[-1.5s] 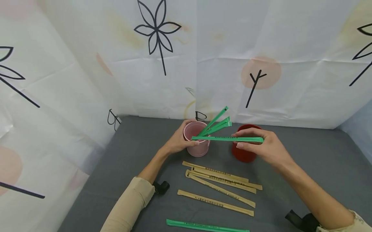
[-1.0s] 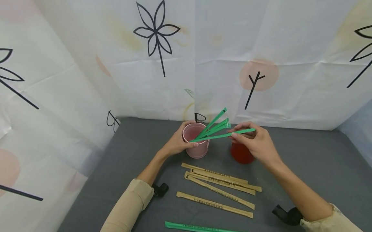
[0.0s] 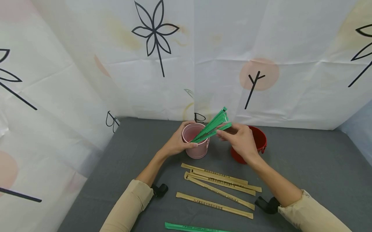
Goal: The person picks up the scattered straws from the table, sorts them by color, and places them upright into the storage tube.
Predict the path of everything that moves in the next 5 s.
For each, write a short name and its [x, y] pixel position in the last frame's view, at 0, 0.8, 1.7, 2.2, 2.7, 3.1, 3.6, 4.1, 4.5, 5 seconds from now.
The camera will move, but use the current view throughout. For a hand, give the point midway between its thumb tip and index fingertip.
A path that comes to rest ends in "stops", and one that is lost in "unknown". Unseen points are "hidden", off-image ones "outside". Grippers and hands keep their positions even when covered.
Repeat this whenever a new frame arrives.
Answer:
green wrapped straw: [206, 230] [206, 230] [206, 230] [206, 230] [206, 230] [206, 230] [207, 230] [207, 227] [207, 230] [210, 221]
right hand: [217, 131] [222, 137] [229, 167] [227, 195] [225, 219] [223, 230] outside outside outside [225, 223]

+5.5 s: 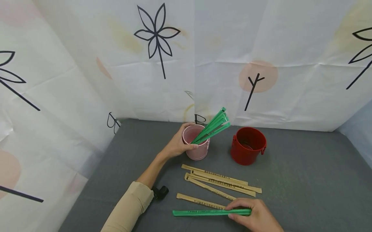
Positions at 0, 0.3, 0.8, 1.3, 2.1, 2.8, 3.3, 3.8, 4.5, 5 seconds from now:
green wrapped straw: [212, 213] [216, 201] [224, 173] [228, 145] [222, 136] [219, 133] [213, 131] [210, 132] [210, 128] [210, 128]
left hand: [195, 136] [196, 135] [196, 136] [196, 136] [196, 136] [196, 136] [195, 136] [196, 136] [193, 133] [186, 142]
right hand: [226, 213] [230, 201] [240, 174] [243, 147] [235, 136] [229, 131] [221, 128] [215, 129] [224, 127] [242, 130]

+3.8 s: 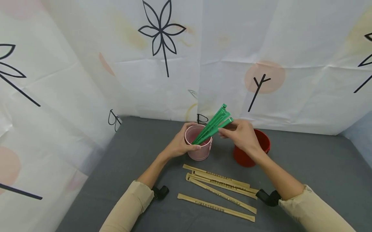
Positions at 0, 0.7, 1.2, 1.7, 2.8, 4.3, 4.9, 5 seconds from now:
tan paper-wrapped straw: [216, 176] [216, 176] [216, 176] [216, 176] [216, 173] [214, 164] [211, 153] [211, 150]
left hand: [199, 136] [195, 133] [188, 142] [185, 158] [189, 169] [190, 159] [184, 148] [183, 145]
right hand: [219, 130] [228, 128] [246, 131] [259, 135] [258, 142] stops

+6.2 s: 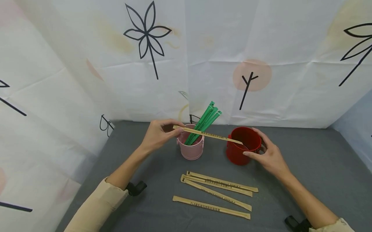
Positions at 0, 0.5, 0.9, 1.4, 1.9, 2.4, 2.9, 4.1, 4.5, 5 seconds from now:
tan paper-wrapped straw: [208, 135] [216, 136] [223, 137] [228, 138] stops
left hand: [182, 130] [193, 130] [203, 132] [215, 129] [219, 128] [206, 135] [202, 160] [196, 175] stops

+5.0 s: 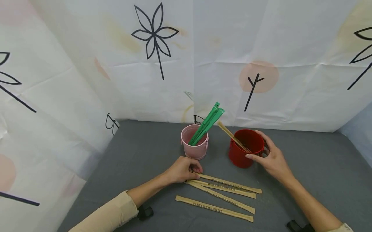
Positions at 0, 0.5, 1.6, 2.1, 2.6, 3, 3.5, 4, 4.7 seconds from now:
tan paper-wrapped straw: [226, 182] [226, 179] [224, 172] [223, 164] [222, 148] [219, 139] [222, 135] [224, 137] [234, 138]
left hand: [200, 177] [201, 176] [198, 166] [192, 159] [190, 146] [191, 139] [196, 136] [200, 133] [220, 127]

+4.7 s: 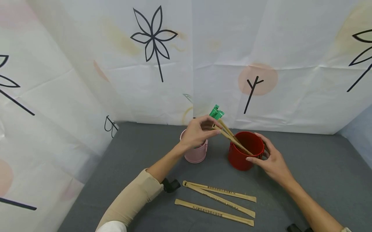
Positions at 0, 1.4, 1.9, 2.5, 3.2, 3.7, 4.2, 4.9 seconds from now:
tan paper-wrapped straw: [219, 198] [219, 198] [219, 198] [219, 198] [219, 198] [218, 199] [218, 196] [215, 187]
left hand: [219, 130] [207, 147] [198, 167] [192, 183] [192, 190] [191, 193] [191, 190] [189, 179]

